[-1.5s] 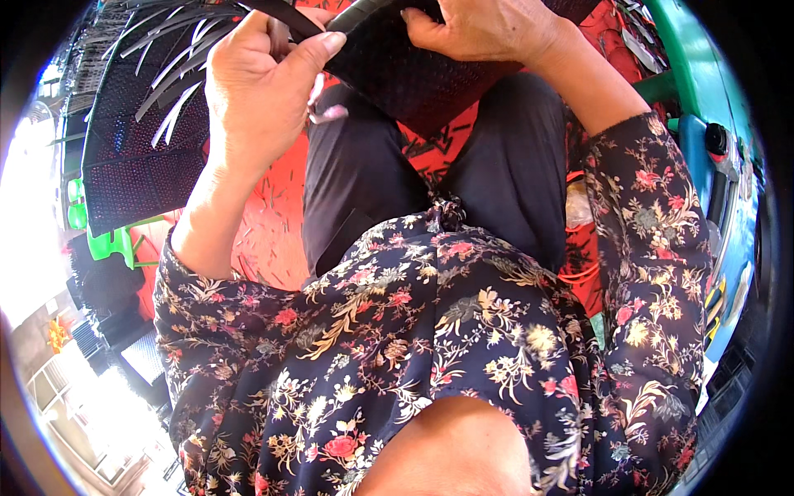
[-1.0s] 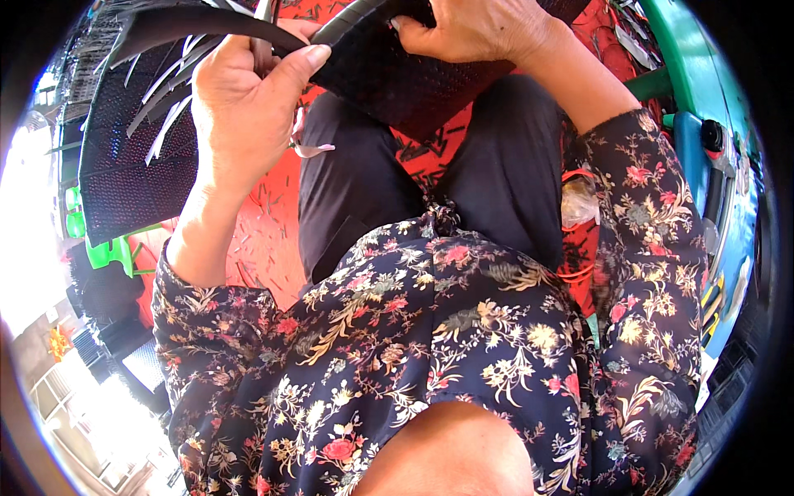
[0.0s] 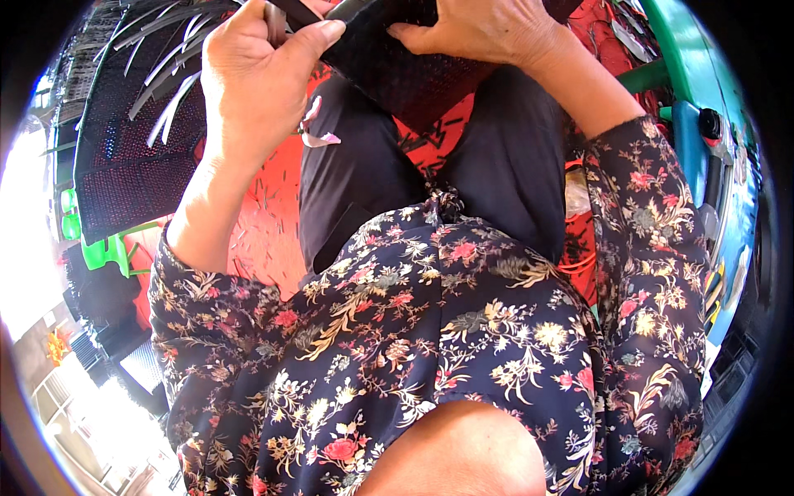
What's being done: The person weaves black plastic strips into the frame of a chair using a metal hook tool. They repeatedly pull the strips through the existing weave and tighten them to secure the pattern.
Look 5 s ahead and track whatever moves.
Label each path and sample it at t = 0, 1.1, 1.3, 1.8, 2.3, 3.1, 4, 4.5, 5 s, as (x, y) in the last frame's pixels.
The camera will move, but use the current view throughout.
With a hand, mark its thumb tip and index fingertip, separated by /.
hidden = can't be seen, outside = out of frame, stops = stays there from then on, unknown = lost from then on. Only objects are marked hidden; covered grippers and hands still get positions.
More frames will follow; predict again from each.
black woven chair frame: (409, 60) (396, 50) (390, 37) (383, 64) (403, 65) stops
metal weaving tool with ribbon: (275, 27) (243, 69) (248, 77) (269, 44) (256, 56) (328, 157) (267, 87) (287, 29) (283, 20)
black plastic strip: (298, 12) hidden hidden (293, 2) (277, 10) (390, 166) (277, 57) (337, 22) (324, 14)
black plastic strip: hidden hidden hidden hidden outside outside outside outside (466, 30)
left hand: (322, 27)/(322, 11) outside outside (308, 1)/(318, 12) (294, 20)/(317, 14) (375, 136)/(387, 110) (300, 52)/(312, 41) (326, 13)/(331, 12) (321, 17)/(318, 16)
right hand: (404, 19)/outside (387, 22)/(421, 2) (418, 18)/(435, 5) (350, 23)/outside (365, 22)/(368, 12) outside outside outside outside

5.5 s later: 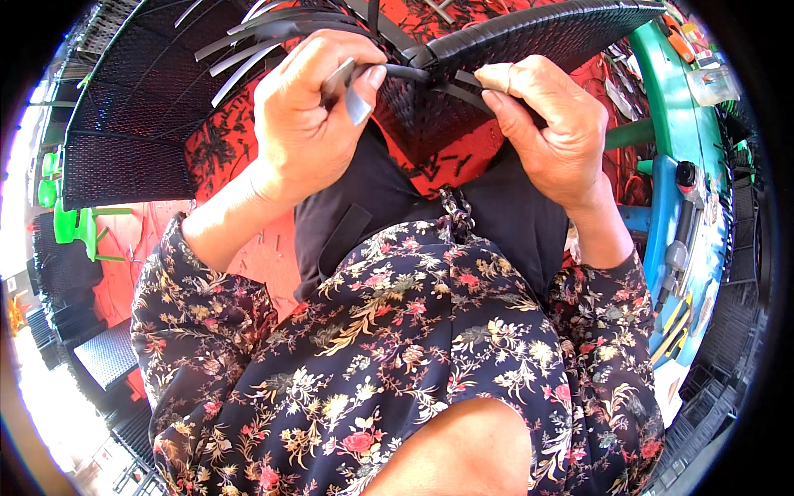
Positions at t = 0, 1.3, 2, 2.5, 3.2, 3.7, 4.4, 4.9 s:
metal weaving tool with ribbon: (335, 87) (354, 61) (358, 60) (360, 92) (369, 116) (381, 125) (401, 99) (423, 110)
black plastic strip: (378, 72) (387, 42) (387, 21) (389, 55) (408, 115) (425, 151) (455, 52) (476, 66)
black plastic strip: (478, 89) (450, 60) (456, 49) (436, 52) (425, 62) (428, 59) (447, 81) (466, 101)
left hand: (377, 70)/(377, 59) (389, 50)/(400, 42) (385, 54)/(398, 43) (398, 86)/(393, 69) (405, 103)/(403, 86) (407, 102)/(417, 83) (399, 92)/(441, 35) (423, 107)/(419, 80)
right hand: (488, 92)/(482, 75) (462, 68)/(457, 56) (465, 57)/(467, 46) (450, 47)/(446, 40) (451, 63)/(445, 47) (457, 64)/(453, 47) (483, 77)/(468, 63) (517, 93)/(500, 78)

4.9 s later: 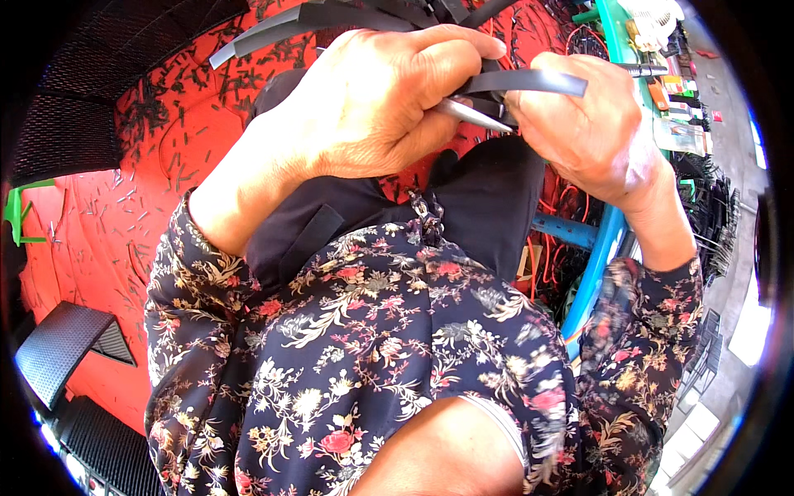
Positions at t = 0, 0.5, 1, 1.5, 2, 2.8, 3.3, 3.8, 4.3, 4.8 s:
black woven chair frame: (484, 87) (484, 87) (484, 87) (484, 87) (484, 87) (484, 87) (484, 87) (484, 87) (434, 90) (441, 94)
metal weaving tool with ribbon: (447, 107) (447, 102) (448, 101) (457, 104) (460, 117) (447, 167) (379, 202) (439, 204) (631, 148) (554, 128)
black plastic strip: (509, 81) (519, 76) (505, 79) (511, 85) (515, 100) (463, 132) (564, 47) (564, 47) hidden hidden
black plastic strip: (502, 109) (496, 102) (489, 96) (498, 103) (508, 118) (570, 148) (540, 179) (534, 184) stops
left hand: (444, 104)/(454, 78) (445, 108)/(447, 76) (436, 99)/(473, 61) (460, 114)/(474, 74) (448, 107)/(467, 85) (455, 129)/(463, 116) (477, 227)/(485, 211) (494, 228)/(510, 186) (402, 59)/(421, 41) (417, 75)/(437, 72)
right hand: (529, 112)/(526, 97) (506, 96)/(494, 73) (504, 97)/(517, 95) (513, 106)/(531, 104) (529, 126)/(530, 116) (596, 176)/(600, 142) (514, 255)/(539, 187) (457, 248)/(504, 194) (615, 171)/(622, 134) (583, 168)/(568, 116)

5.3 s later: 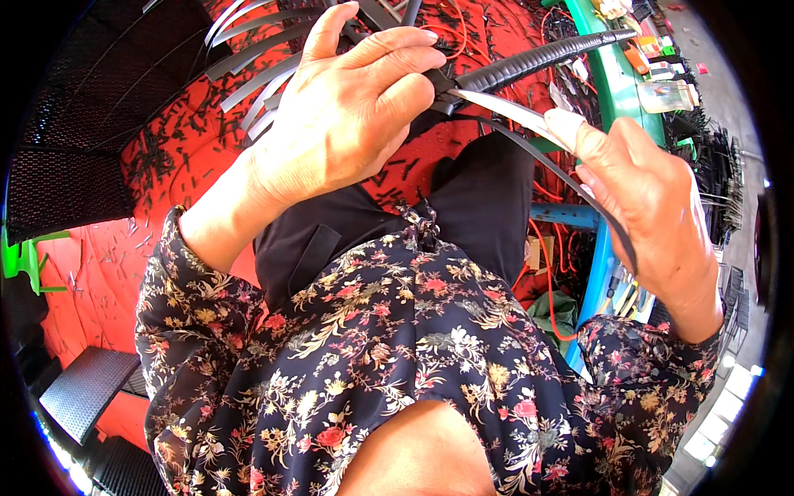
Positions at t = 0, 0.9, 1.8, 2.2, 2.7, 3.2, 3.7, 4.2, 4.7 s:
black woven chair frame: (437, 99) (433, 98) (415, 88) (413, 80) (414, 94) (411, 96) (415, 90) (412, 90) (416, 84)
metal weaving tool with ribbon: (540, 124) (473, 139) (489, 106) (474, 112) (473, 128) (474, 124) (465, 128) (455, 131) hidden
black plastic strip: (564, 176) (564, 176) (564, 176) (564, 176) (564, 176) (514, 136) (433, 42) (407, 66) (410, 69)
left hand: (408, 106)/(413, 98) (402, 97)/(399, 88) (418, 97)/(375, 89) (423, 85)/(372, 79) (415, 97)/(376, 99) (416, 98)/(396, 92) (444, 141)/(440, 104) (432, 122)/(433, 99) (425, 98)/(414, 90)
right hand: (603, 172)/(562, 118) (472, 183)/(482, 137) (510, 136)/(503, 95) (478, 141)/(479, 106) (470, 151)/(489, 102) (486, 136)/(501, 122) (437, 74)/(446, 54) (437, 101)/(441, 70) (440, 149)/(439, 102)

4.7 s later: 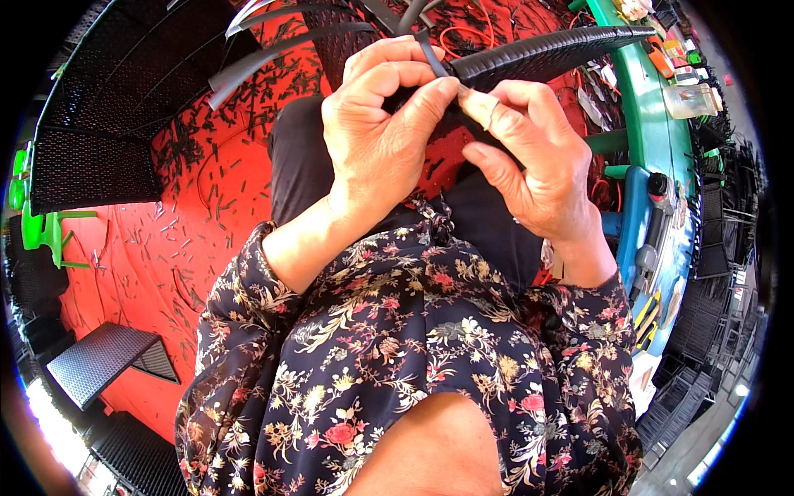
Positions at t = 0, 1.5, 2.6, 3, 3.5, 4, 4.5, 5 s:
black woven chair frame: (440, 77) (429, 67) (458, 73) (458, 71) (476, 81) (454, 115) (422, 121) (420, 122)
metal weaving tool with ribbon: hidden (522, 128) (555, 153) (554, 89) (517, 82) (486, 78) (459, 76) (452, 56)
black plastic strip: (434, 62) (479, 92) (502, 122) (494, 118) (521, 118) (448, 112) (420, 55) (414, 76)
left hand: (449, 92)/(438, 83) (443, 125)/(453, 111) (470, 138)/(477, 130) (457, 133)/(469, 126) (459, 128)/(472, 119) (398, 111)/(418, 104) (376, 110)/(398, 95) (401, 59)/(411, 47)
right hand: (464, 145)/(463, 97) (547, 115)/(510, 83) (529, 117)/(527, 100) (506, 86)/(517, 70) (483, 33)/(500, 46) unknown

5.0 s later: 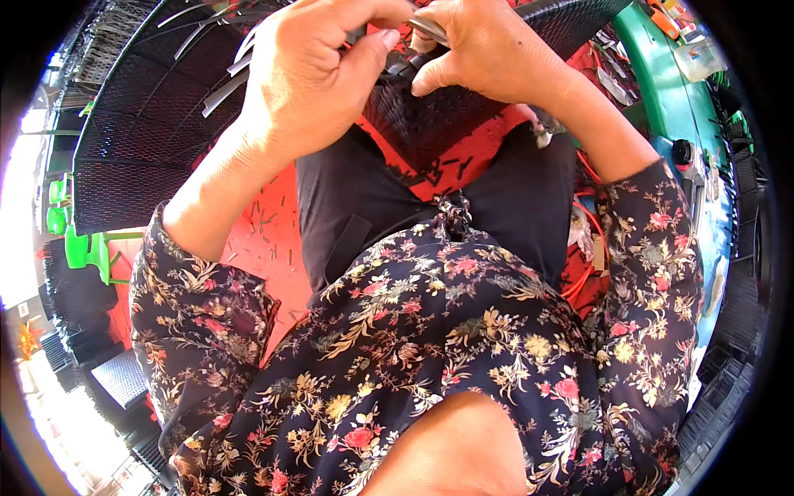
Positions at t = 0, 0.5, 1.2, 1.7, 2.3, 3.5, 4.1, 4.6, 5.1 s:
black woven chair frame: (416, 105) (416, 99) (409, 108) (396, 118) (402, 122) (413, 117) (427, 111) (423, 103) (422, 101)
metal weaving tool with ribbon: (437, 32) (429, 35) (418, 42) (425, 48) (405, 42) (441, 58) (424, 53) (411, 43) (419, 22)
black plastic strip: (397, 56) (321, 32) (349, 61) (355, 68) (362, 75) (377, 70) (374, 72) (357, 60) (377, 66)
left hand: (379, 39)/(386, 24) (300, 13)/outside (315, 62)/(319, 55) (311, 64)/(326, 55) (342, 80)/(368, 55) (374, 87)/(375, 70) (385, 91)/(368, 63) (349, 86)/(353, 54) (365, 59)/(378, 85)
right hand: (421, 88)/(437, 48) (411, 84)/(421, 42) (403, 89)/(416, 55) (411, 101)/(415, 56) (409, 94)/(427, 64) (433, 87)/(424, 58) (408, 85)/(413, 41) (394, 75)/(412, 34) (410, 64)/(428, 25)

